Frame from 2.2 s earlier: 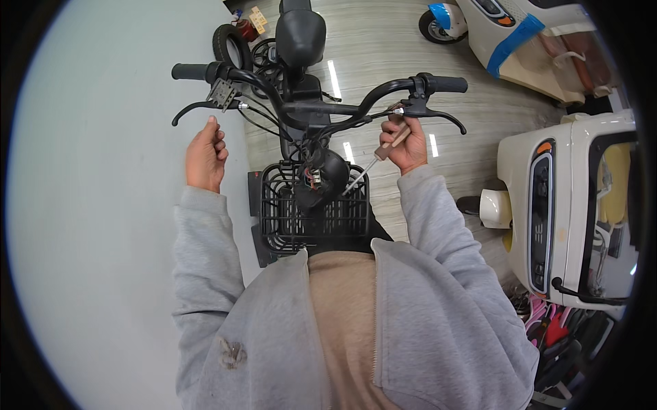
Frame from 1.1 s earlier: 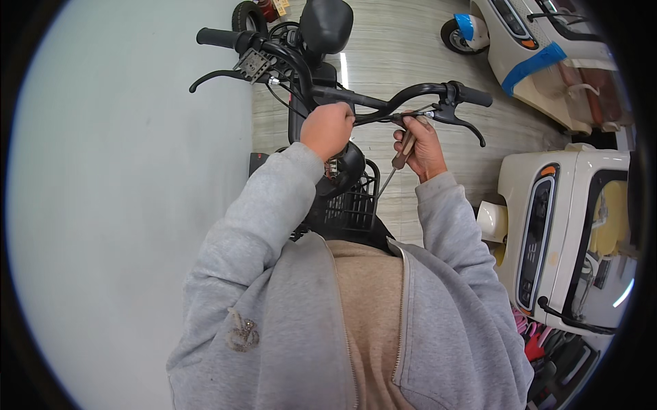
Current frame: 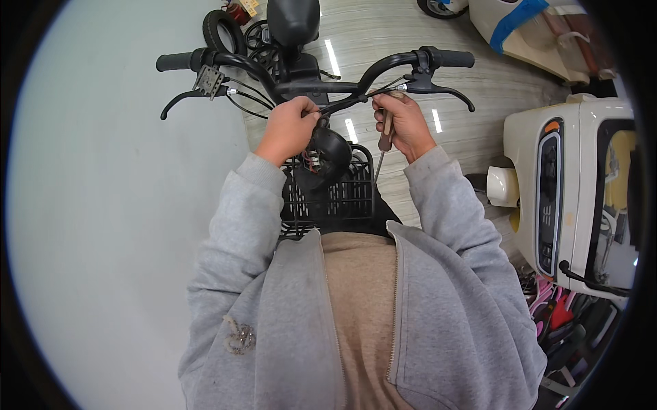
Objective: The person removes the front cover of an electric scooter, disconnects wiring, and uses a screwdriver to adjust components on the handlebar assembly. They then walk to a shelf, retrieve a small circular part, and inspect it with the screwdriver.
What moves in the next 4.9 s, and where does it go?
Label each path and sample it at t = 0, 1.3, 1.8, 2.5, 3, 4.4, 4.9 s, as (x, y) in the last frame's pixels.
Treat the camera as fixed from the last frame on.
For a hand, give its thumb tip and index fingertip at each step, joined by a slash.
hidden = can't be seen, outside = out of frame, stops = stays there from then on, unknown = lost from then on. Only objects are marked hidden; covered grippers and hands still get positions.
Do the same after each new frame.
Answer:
screwdriver with brown and tan handle: (385, 141) (396, 149) (384, 146) (378, 157) (332, 129) (363, 167) (364, 163)
wire bundle with connectors: (311, 156) (314, 150) (310, 150) (309, 150) (308, 150) (328, 156) (330, 155)
left hand: (316, 113)/(312, 112) (357, 100)/(351, 101) (342, 98)/(341, 101) (319, 110)/(316, 106) (306, 118)/(306, 113) (317, 163)/(316, 152) (322, 165)/(317, 155)
right hand: (377, 95)/(375, 98) (390, 103)/(387, 107) (375, 100)/(375, 105) (364, 119)/(357, 115) (320, 139)/(321, 133) (331, 134)/(328, 136) (328, 138)/(327, 137)

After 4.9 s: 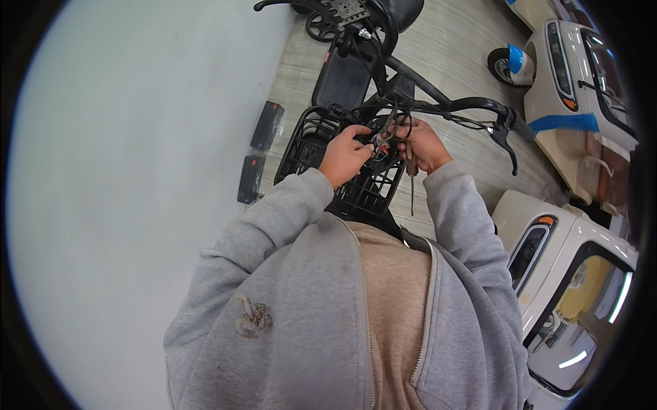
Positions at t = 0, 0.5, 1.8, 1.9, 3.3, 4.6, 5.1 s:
screwdriver with brown and tan handle: (412, 167) (410, 168) (381, 160) (376, 160) (411, 183) (423, 163) (419, 161)
wire bundle with connectors: (382, 143) (381, 145) (373, 142) (372, 142) (382, 149) (399, 150) (393, 148)
left hand: (372, 148)/(369, 135) (370, 146)/(371, 141) (367, 139)/(362, 140) (369, 139)/(363, 140) (376, 153)/(376, 146) (393, 162)/(390, 141) (389, 159)/(387, 139)
right hand: (392, 128)/(391, 126) (393, 127)/(393, 127) (376, 158)/(385, 148) (371, 157)/(381, 147) (393, 150)/(394, 149) (407, 157)/(411, 151) (403, 157)/(404, 150)

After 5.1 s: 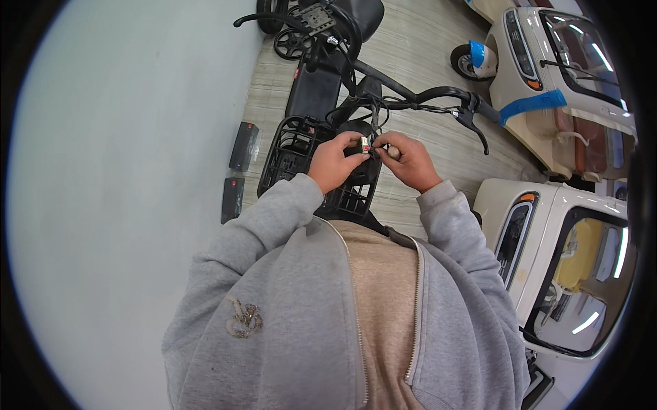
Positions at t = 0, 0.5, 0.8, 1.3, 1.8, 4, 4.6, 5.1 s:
screwdriver with brown and tan handle: (393, 153) (380, 152) (379, 151) (378, 151) (371, 154) (385, 139) (380, 145) (408, 192)
wire bundle with connectors: (368, 145) (360, 143) (358, 143) (356, 142) (353, 144) stops
left hand: (365, 156)/(361, 138) (357, 152)/(355, 138) (355, 150)/(356, 139) (354, 150)/(356, 134) (347, 147)/(351, 138) (335, 142)/(345, 134) stops
right hand: (378, 152)/(378, 144) (368, 150)/(370, 143) (365, 150)/(367, 143) (364, 149)/(367, 142) (363, 152)/(364, 147) (366, 137)/(366, 134) (365, 144)/(363, 135) (420, 139)/(415, 144)

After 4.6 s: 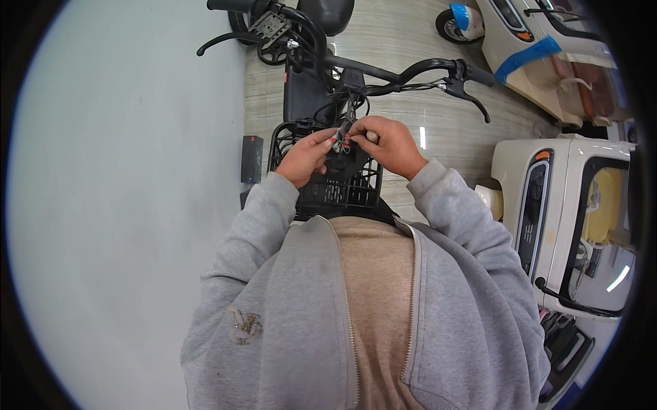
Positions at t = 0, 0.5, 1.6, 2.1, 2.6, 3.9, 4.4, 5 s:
screwdriver with brown and tan handle: (372, 136) (411, 179) (422, 138) (406, 149) (398, 175) (390, 174) (392, 173) (411, 143)
left hand: (330, 141)/(338, 132) (332, 142)/(339, 132) (336, 140)/(340, 133) (350, 146)/(344, 136) (346, 148)/(341, 134) (338, 148)/(340, 134) (337, 150)/(339, 134) (330, 144)/(332, 132)
right hand: (356, 138)/(352, 130) (412, 121)/(408, 127) (443, 122)/(423, 126) (395, 146)/(386, 136) (374, 171)/(377, 160) (367, 171)/(371, 161) (366, 168)/(370, 160) (395, 148)/(394, 141)

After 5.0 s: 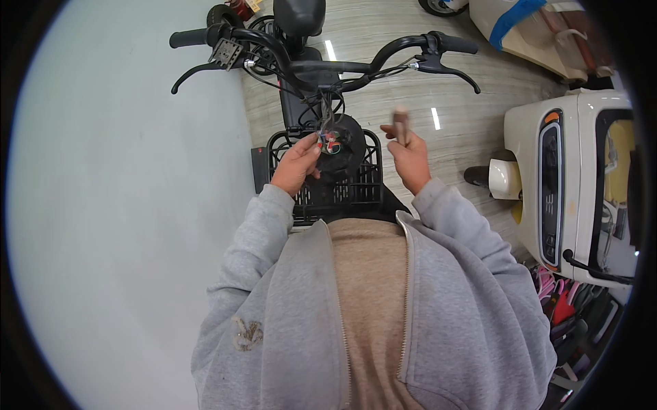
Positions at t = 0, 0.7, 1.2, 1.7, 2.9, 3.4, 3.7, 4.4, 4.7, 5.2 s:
screwdriver with brown and tan handle: (400, 131) (360, 124) (367, 137) (377, 124) (374, 175) (368, 183) (362, 183) (363, 180) (366, 176) (371, 167)
left hand: (318, 148)/(321, 135) (309, 168)/(315, 171) (299, 152)/(313, 160) (311, 156)/(303, 148) (335, 149)/(329, 133) (327, 150)/(327, 131) stops
right hand: (384, 139)/(383, 132) (346, 132)/(350, 134) (353, 136)/(364, 154) (366, 130)/(370, 142) (355, 177)/(357, 160) (347, 181)/(345, 167) (345, 180)/(342, 167) (345, 177)/(344, 164) (346, 174)/(347, 160) (346, 166)/(347, 155)

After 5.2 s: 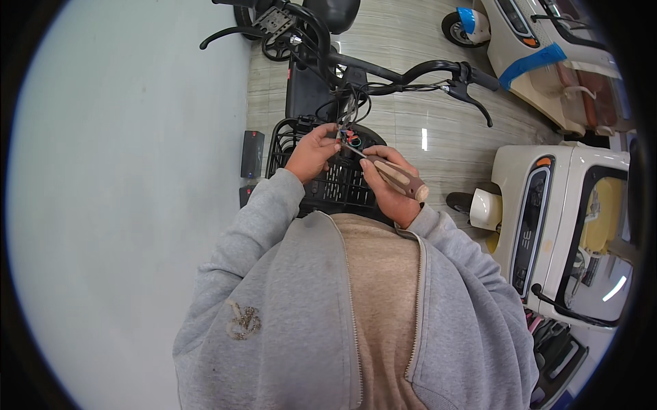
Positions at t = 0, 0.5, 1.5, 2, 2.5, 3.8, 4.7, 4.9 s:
screwdriver with brown and tan handle: (386, 171) (386, 172) (399, 150) (380, 151) (382, 142) (394, 147) (388, 145) (384, 146)
black plastic front cover: (355, 150) (355, 150) (355, 150) (351, 151) (354, 153) (357, 165) (358, 152) (359, 145)
right hand: (363, 165)/(366, 155) (364, 167)/(366, 156) (382, 155)/(389, 145) (367, 161)/(380, 141) (368, 153)/(371, 147) (380, 153)/(392, 163) (375, 152)/(384, 159) (372, 153)/(383, 159)

